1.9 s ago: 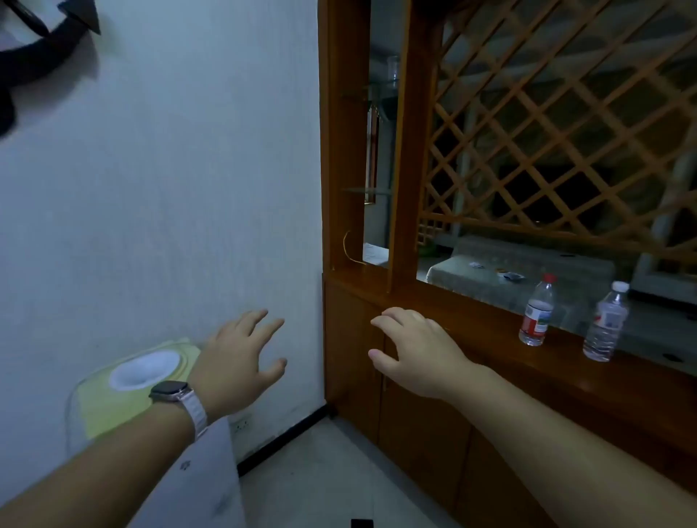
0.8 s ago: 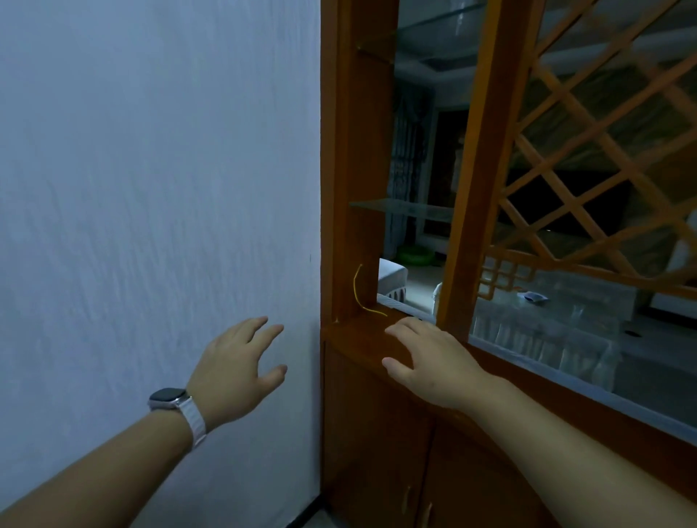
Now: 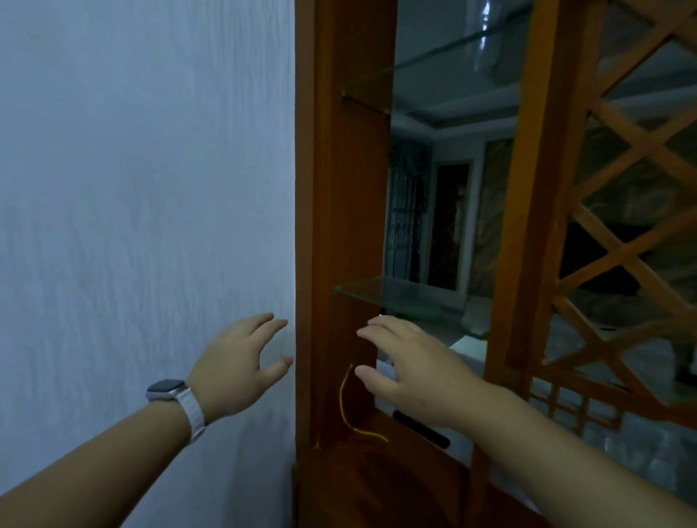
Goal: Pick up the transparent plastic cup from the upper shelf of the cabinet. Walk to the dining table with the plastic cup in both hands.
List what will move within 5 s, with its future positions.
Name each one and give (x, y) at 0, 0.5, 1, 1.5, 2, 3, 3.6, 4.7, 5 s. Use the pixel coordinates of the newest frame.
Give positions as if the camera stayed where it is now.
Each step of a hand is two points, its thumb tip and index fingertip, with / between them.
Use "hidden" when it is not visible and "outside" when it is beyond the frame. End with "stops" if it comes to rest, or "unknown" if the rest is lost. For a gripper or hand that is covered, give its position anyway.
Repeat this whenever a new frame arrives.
transparent plastic cup: (487, 15) (487, 15) (487, 15) (487, 15) outside (353, 32) (292, 118) hidden hidden
left hand: (293, 355)/(283, 319) (298, 167)/(295, 144) (369, 43)/(368, 17) (447, 2)/(440, 15) (466, 13)/(465, 16) (356, 39)/(356, 36) (295, 128)/(289, 111) unknown
right hand: (354, 363)/(351, 321) (338, 157)/(341, 130) outside outside (451, 18)/outside (349, 67)/(375, 39) (288, 140)/(287, 132) unknown

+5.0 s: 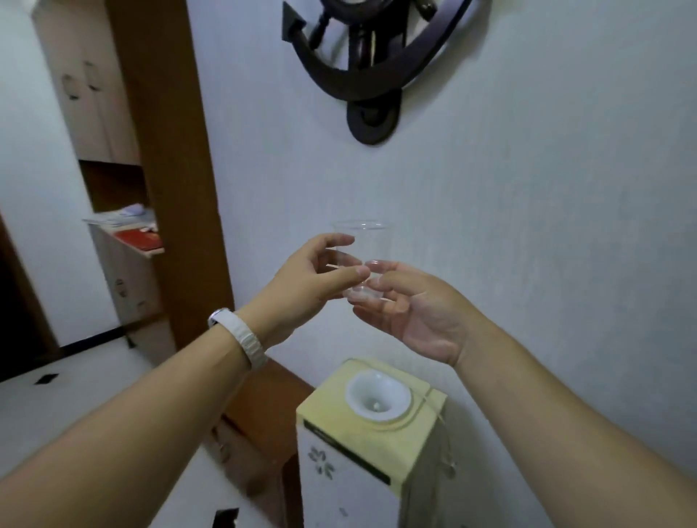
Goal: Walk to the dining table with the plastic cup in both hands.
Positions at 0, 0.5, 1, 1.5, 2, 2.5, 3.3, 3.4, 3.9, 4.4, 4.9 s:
transparent plastic cup: (363, 257) (120, 307) (9, 308) outside outside hidden hidden hidden hidden hidden hidden
left hand: (366, 272)/(355, 242) (111, 319)/(111, 286) outside outside outside unknown
right hand: (365, 284)/(363, 265) (109, 335)/(119, 319) (4, 327)/(6, 321) outside outside unknown

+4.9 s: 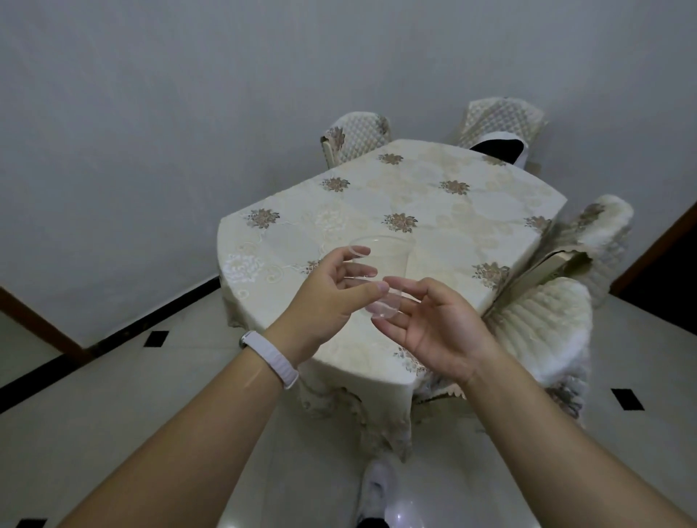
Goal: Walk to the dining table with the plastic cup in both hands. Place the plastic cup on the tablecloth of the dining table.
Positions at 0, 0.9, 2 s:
transparent plastic cup: (380, 273) (380, 219) (377, 283)
left hand: (381, 288)/(370, 257) (384, 222)/(378, 206) (375, 291)/(378, 274)
right hand: (401, 290)/(380, 280) (393, 228)/(387, 225) (379, 296)/(382, 286)

